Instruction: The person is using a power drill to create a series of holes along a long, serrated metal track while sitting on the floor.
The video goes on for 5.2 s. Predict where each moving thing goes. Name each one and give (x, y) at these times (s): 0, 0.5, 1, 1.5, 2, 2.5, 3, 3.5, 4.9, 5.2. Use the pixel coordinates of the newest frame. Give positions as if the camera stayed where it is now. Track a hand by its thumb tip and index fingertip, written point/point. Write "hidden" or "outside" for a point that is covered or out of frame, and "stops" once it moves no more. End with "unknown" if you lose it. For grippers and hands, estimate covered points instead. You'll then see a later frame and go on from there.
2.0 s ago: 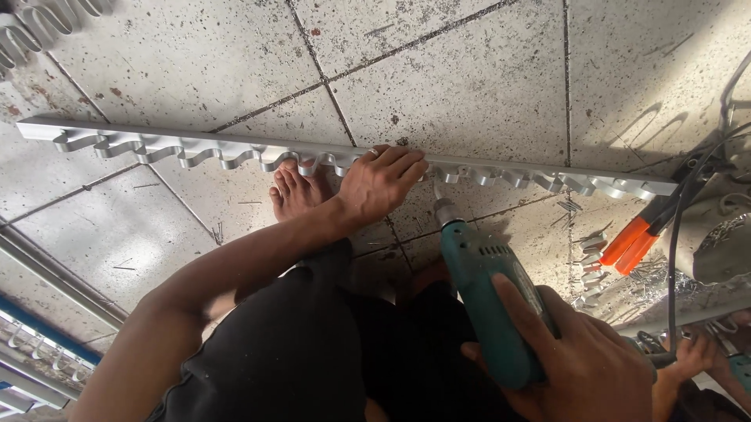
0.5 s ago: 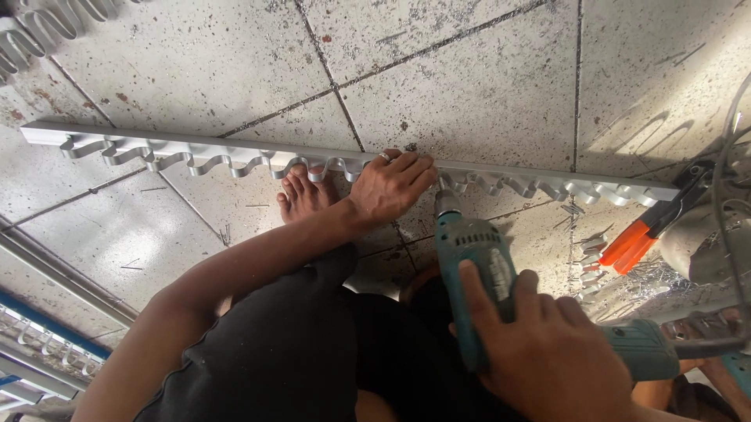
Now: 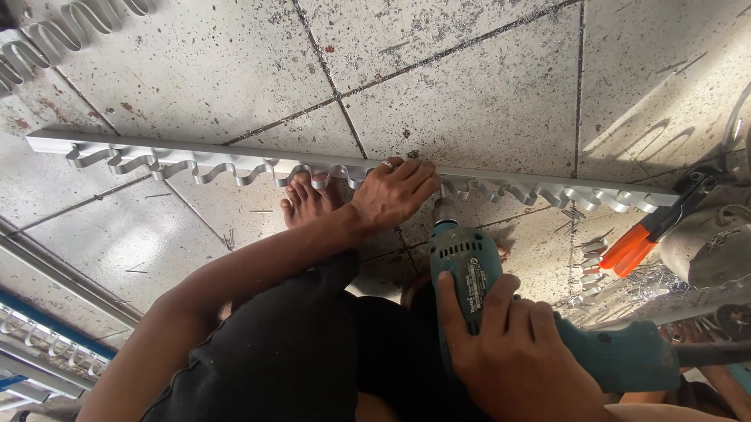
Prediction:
teal corded power drill: (472, 287) (475, 287) (478, 286) (478, 277) (508, 321) (494, 332) (493, 301) (487, 292) (462, 288) (469, 286)
long aluminium track with wavy strip: (351, 171) (348, 173) (346, 171) (351, 170) (347, 168) (377, 168) (388, 171) (389, 175) (382, 174) (380, 175)
right hand: (484, 314)/(455, 268) (480, 335)/(467, 267) (469, 338)/(474, 268) (461, 327)/(472, 256) (514, 389)/(528, 302) (496, 388)/(508, 314) (492, 360)/(511, 289) (490, 352)/(501, 277) (486, 324)/(453, 269) (473, 347)/(466, 271)

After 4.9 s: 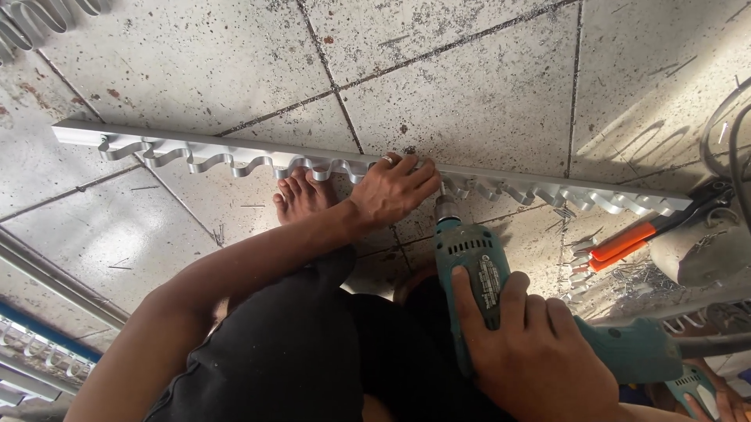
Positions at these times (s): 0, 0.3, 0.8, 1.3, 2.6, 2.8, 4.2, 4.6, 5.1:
teal corded power drill: (478, 284) (482, 282) (483, 275) (492, 316) (493, 284) (493, 282) (486, 281) (486, 279) (483, 271)
long aluminium track with wavy strip: (390, 170) (388, 171) (387, 171) (386, 170) (430, 171) stops
right hand: (501, 320)/(469, 264) (485, 343)/(481, 266) (467, 325)/(488, 256) (484, 371)/(501, 298) (493, 339)/(509, 274) (494, 338)/(510, 272) (507, 312)/(478, 262) (490, 331)/(485, 258) (494, 319)/(481, 251)

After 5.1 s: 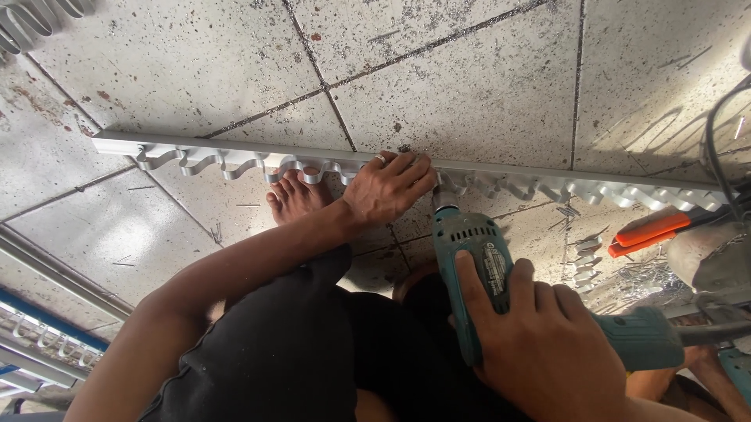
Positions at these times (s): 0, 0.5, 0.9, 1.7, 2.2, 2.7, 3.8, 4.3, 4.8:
teal corded power drill: (475, 273) (479, 275) (484, 322) (485, 303) (478, 283) (471, 283) (464, 283) (466, 286) (468, 277)
long aluminium track with wavy strip: (428, 173) (426, 171) (426, 170) (461, 175) (455, 173) stops
left hand: (420, 175)/(428, 169) (420, 176)/(427, 168) (397, 180)/(418, 158) (410, 173)/(417, 168) (410, 174)/(419, 170) (412, 174)/(418, 170) (416, 179)/(421, 176) stops
right hand: (487, 322)/(472, 253) (462, 333)/(482, 259) (471, 384)/(485, 300) (468, 364)/(500, 288) (458, 344)/(494, 269) (449, 343)/(481, 267) (451, 323)/(464, 259) (458, 323)/(465, 265) (456, 318)/(475, 256)

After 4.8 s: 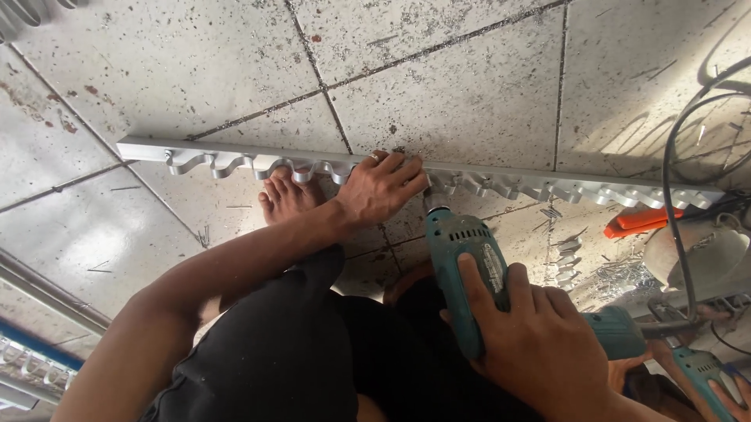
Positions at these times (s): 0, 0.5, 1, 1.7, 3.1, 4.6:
teal corded power drill: (469, 273) (491, 323) (493, 312) (490, 286) (476, 285) (475, 271)
long aluminium track with wavy strip: (451, 176) (456, 170) (491, 175) stops
left hand: (414, 179)/(421, 173) (378, 176)/(389, 150) (403, 164)/(402, 167) (418, 171)/(424, 165) stops
right hand: (458, 313)/(476, 252) (479, 375)/(504, 309) (479, 364)/(510, 297) (475, 339)/(508, 269) (460, 328)/(477, 259) (465, 321)/(481, 249)

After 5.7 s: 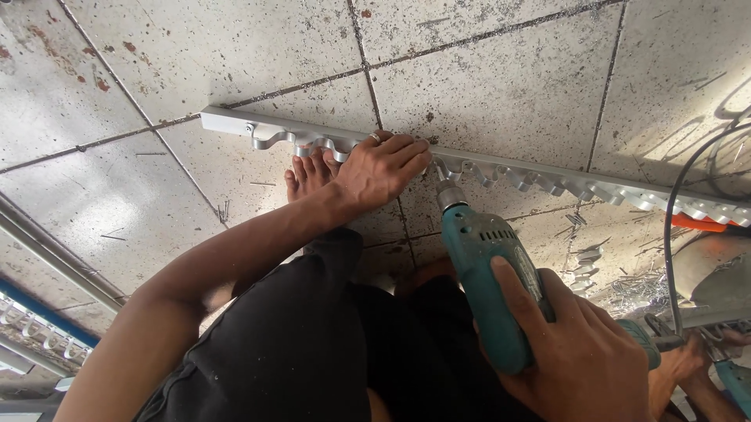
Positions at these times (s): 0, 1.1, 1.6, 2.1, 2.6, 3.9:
teal corded power drill: (493, 279) (481, 273) (465, 281) (464, 274) (465, 275) (709, 163)
right hand: (498, 349)/(503, 265) (491, 353)/(485, 250) (482, 311)/(455, 255) (466, 308)/(456, 250) (453, 313)/(459, 251) (695, 236)/(707, 198)

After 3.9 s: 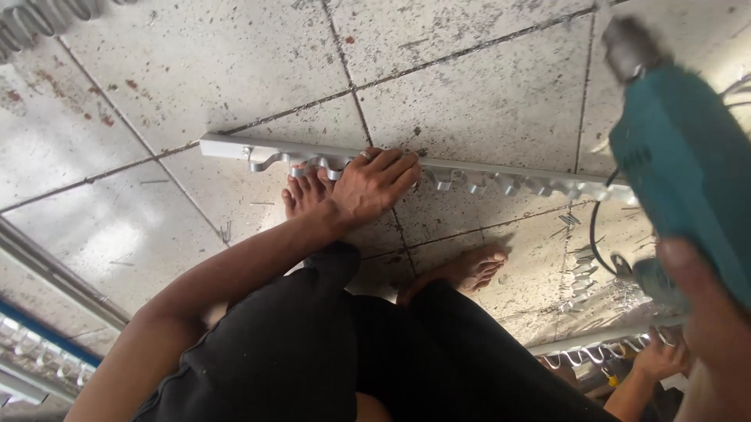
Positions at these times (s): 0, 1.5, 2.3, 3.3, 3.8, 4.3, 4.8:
teal corded power drill: (686, 164) (520, 327) (519, 284) (495, 284) (501, 268) (522, 256) (681, 336)
long aluminium track with wavy strip: (513, 179) (568, 190) (566, 189) (566, 188) (568, 183) (562, 179) (554, 178)
left hand: (407, 174)/(415, 166) (436, 168)/(445, 158) (440, 170)/(447, 164) (441, 171)/(447, 166) (441, 174)/(451, 166) (441, 164)/(451, 165) (415, 168)/(423, 167)
right hand: (679, 234)/(688, 197) (507, 385)/(544, 314) (498, 333)/(541, 269) (473, 324)/(503, 260) (485, 303)/(503, 244) (517, 298)/(524, 237) (622, 384)/(721, 332)

